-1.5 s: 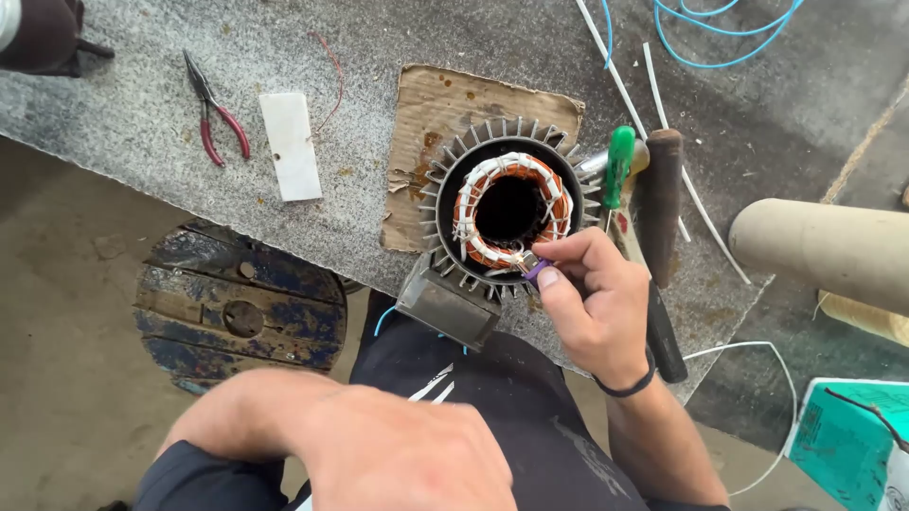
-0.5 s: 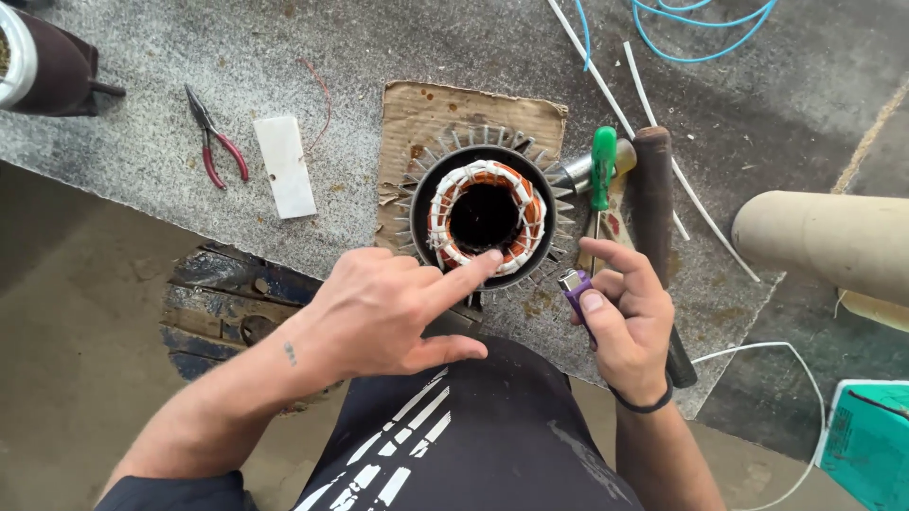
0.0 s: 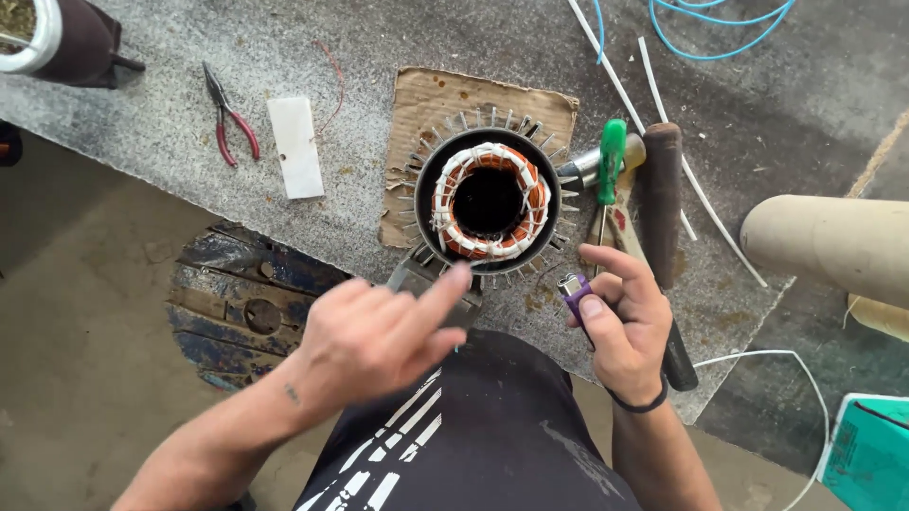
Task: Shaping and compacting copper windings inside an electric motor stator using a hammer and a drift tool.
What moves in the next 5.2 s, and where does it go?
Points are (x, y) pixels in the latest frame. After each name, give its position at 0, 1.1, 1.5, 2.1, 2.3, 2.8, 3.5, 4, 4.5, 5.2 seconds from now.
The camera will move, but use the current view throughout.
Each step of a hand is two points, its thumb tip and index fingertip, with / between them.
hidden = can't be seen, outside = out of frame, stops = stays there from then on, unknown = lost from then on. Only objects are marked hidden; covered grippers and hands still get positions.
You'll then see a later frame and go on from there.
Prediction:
purple lighter: (577, 297) (550, 289) hidden hidden hidden hidden (561, 301) stops
left hand: (472, 345)/(475, 280) (489, 279)/(505, 267) (280, 219)/(262, 263) (401, 366)/(395, 342) (402, 353)/(402, 343) (359, 301)/(384, 322) (486, 201)/(503, 107) (483, 187)/(499, 123) (472, 174)/(494, 132) (468, 222)/(427, 88)
right hand: (591, 297)/(587, 253) (544, 286)/(543, 268) (494, 269)/(496, 237) (482, 260)/(482, 255) (484, 292)/(493, 285) (573, 367)/(563, 374) (568, 421)/(566, 430) (530, 228)/(549, 143) (490, 182)/(521, 120) (489, 175)/(472, 128)

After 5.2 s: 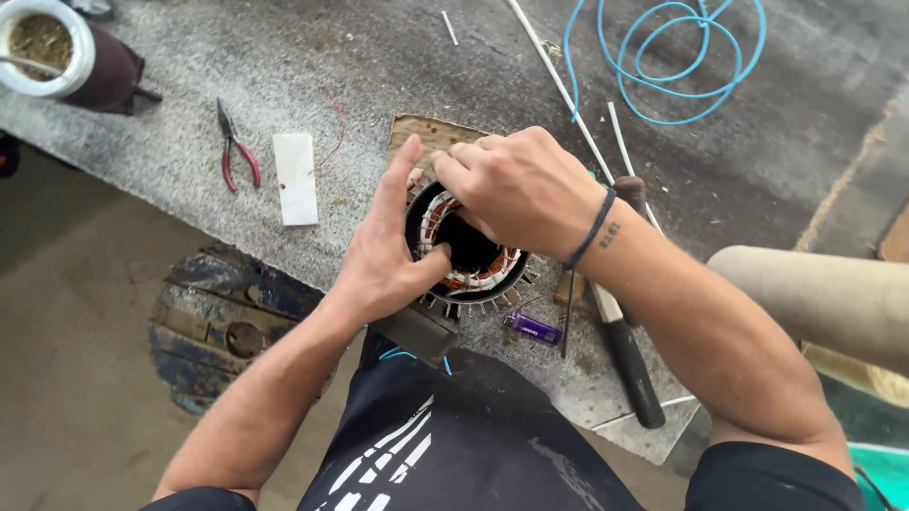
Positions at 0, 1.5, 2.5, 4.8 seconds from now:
finned motor stator with copper windings: (463, 244) (475, 244) (444, 230) (429, 347)
dark brown wooden drift tool: (631, 196) (631, 196) (631, 196) (657, 400)
left hand: (443, 250)/(412, 132) (349, 262)/(369, 203) (376, 169)/(444, 153) (466, 313)/(466, 267)
right hand: (466, 210)/(452, 168) (498, 222)/(510, 169) (545, 269)/(538, 210) (624, 394)/(676, 398)

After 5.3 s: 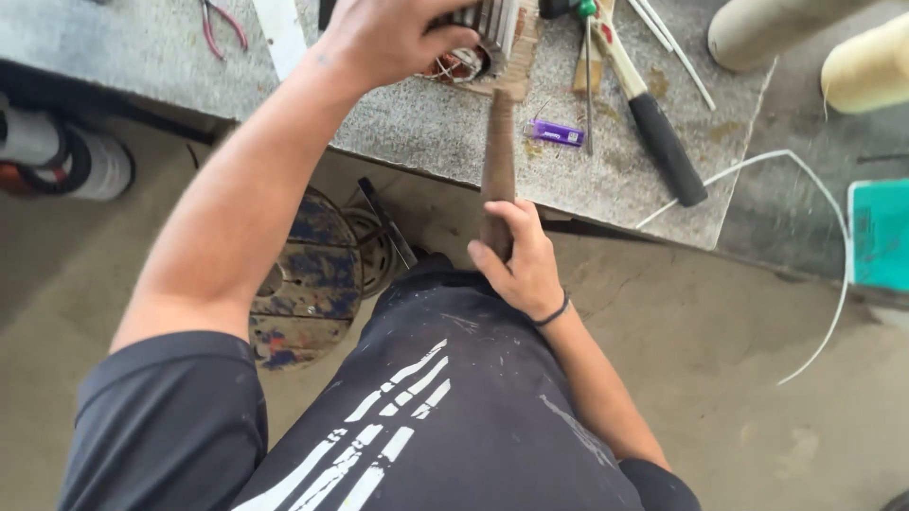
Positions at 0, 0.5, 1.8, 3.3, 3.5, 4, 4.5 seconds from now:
dark brown wooden drift tool: (498, 173) (420, 130) (381, 123) (435, 117) (438, 109) (427, 103) (447, 114)
soft-faced mallet with black grip: (632, 85) (632, 85) (632, 79) (537, 131) (546, 111) (560, 95) (544, 121)
right hand: (475, 249)/(490, 205) (417, 175)/(446, 131) (639, 110)/(662, 104) (538, 158)/(538, 180) (543, 143)/(559, 162) (565, 125)/(572, 140) (564, 146)/(565, 148)

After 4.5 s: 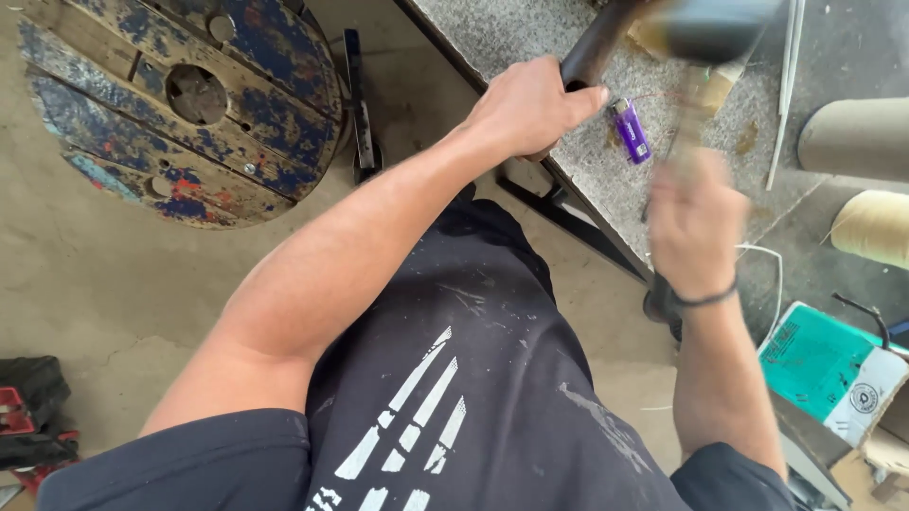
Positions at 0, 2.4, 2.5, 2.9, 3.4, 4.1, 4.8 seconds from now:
dark brown wooden drift tool: (585, 60) (643, 78) (642, 79) (641, 70) (632, 71) (633, 82) (634, 73)
soft-faced mallet with black grip: (690, 142) hidden hidden (767, 103) (846, 226) (785, 201) (715, 223)
left hand: (596, 98)/(563, 107) (649, 87)/(611, 110) (649, 88)/(613, 110) (653, 83)/(616, 103) (636, 93)/(607, 107) (642, 91)/(597, 97) (638, 90)/(608, 111)

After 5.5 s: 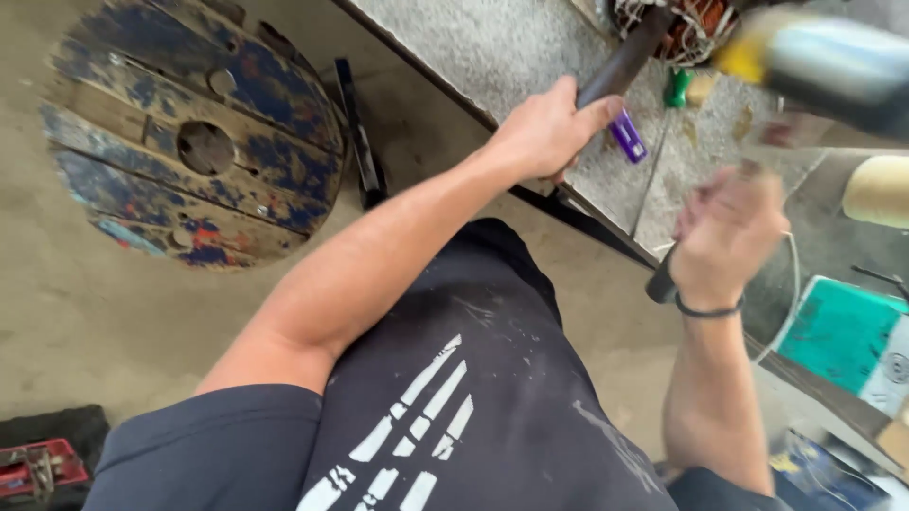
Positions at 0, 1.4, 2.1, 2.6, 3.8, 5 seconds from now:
finned motor stator with copper windings: (679, 26) (679, 26) (737, 21) outside outside outside
dark brown wooden drift tool: (611, 80) (612, 89) (629, 0) outside outside outside
soft-faced mallet with black grip: (767, 163) (694, 154) (763, 180) (763, 180) (763, 180) (782, 109)
left hand: (614, 93)/(579, 104) (628, 109)/(601, 112) outside outside outside/(542, 10) (575, 6)/(542, 30)
right hand: (725, 165)/(702, 182) (692, 163)/(683, 197) (828, 140)/(844, 107) (890, 31)/(860, 24) outside (778, 114)/(763, 112)

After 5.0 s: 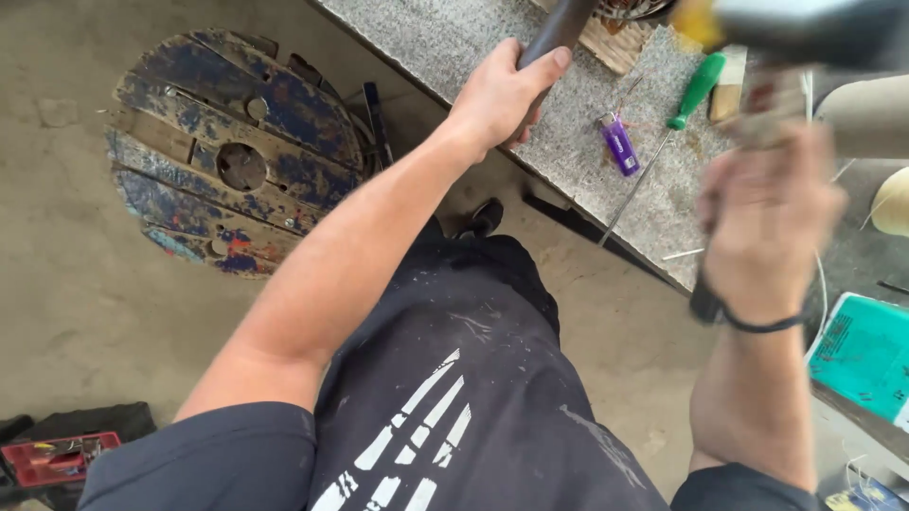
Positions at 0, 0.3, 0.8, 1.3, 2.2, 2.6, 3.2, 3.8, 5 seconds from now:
dark brown wooden drift tool: (551, 43) (561, 57) (542, 42) (559, 39) (567, 60) (584, 59) (583, 71) (593, 60) (577, 74)
soft-faced mallet with black grip: (760, 142) (696, 120) (789, 155) (814, 149) (698, 114) (871, 125) (682, 108) (753, 126) (664, 250)
left hand: (564, 55)/(539, 76) (561, 60)/(525, 79) (549, 68)/(525, 83) (571, 59)/(539, 69) (574, 82)/(550, 95) (587, 84)/(558, 98) (595, 84)/(560, 101) (596, 78)/(573, 96) (573, 105)/(544, 123)
right hand: (750, 148)/(742, 146) (680, 105)/(685, 115) (789, 151)/(744, 160) (812, 143)/(757, 150) (693, 101)/(679, 134) (849, 113)/(835, 123) (668, 104)/(683, 126) (744, 114)/(752, 147) (665, 232)/(643, 244)

